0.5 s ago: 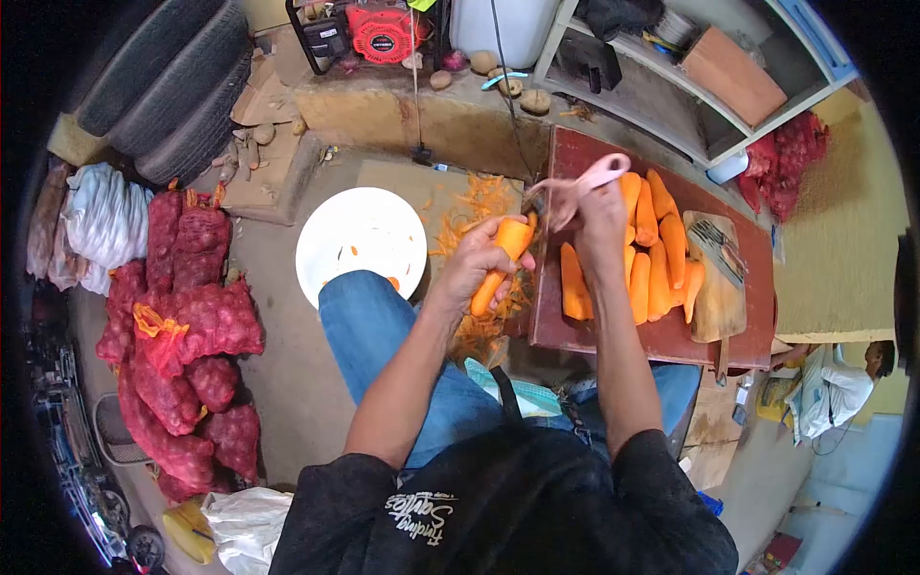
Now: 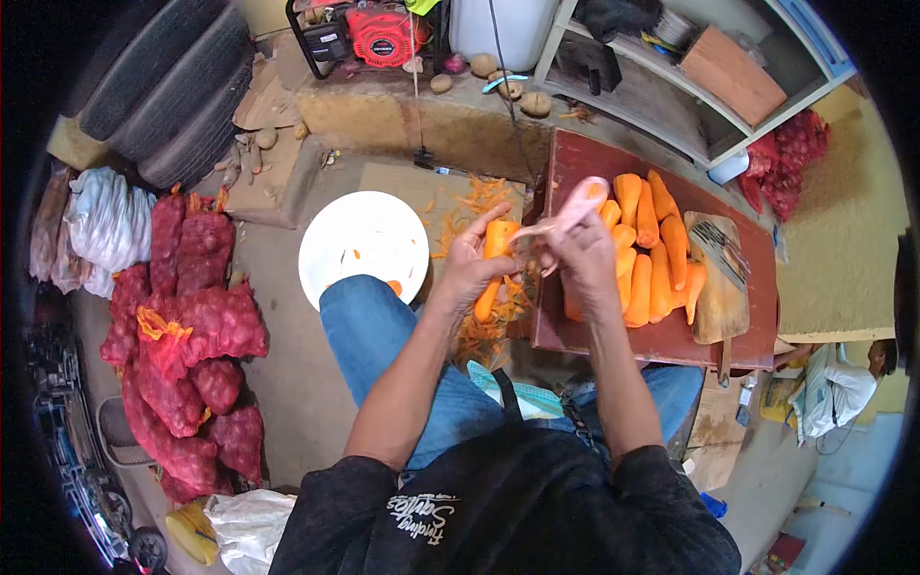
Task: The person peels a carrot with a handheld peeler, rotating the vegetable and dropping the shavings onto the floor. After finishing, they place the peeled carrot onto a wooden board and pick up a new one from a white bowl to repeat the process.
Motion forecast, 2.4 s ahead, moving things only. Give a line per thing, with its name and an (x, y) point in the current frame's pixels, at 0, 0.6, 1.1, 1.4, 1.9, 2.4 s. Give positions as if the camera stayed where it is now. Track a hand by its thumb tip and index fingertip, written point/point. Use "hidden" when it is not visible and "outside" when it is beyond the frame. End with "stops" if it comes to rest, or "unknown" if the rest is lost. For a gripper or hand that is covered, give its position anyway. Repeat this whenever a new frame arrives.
pink vegetable peeler: (565, 216) (598, 185) (553, 216) (549, 202) stops
left hand: (518, 264)/(506, 208) (522, 283)/(522, 235) (520, 278)/(521, 236) (517, 273)/(516, 233) (508, 261)/(505, 221) (502, 269)/(508, 237)
right hand: (551, 233)/(558, 213) (588, 188)/(595, 181) (536, 234)/(544, 204) (542, 214)/(547, 203) (533, 222)/(538, 209) (541, 210)/(544, 199)

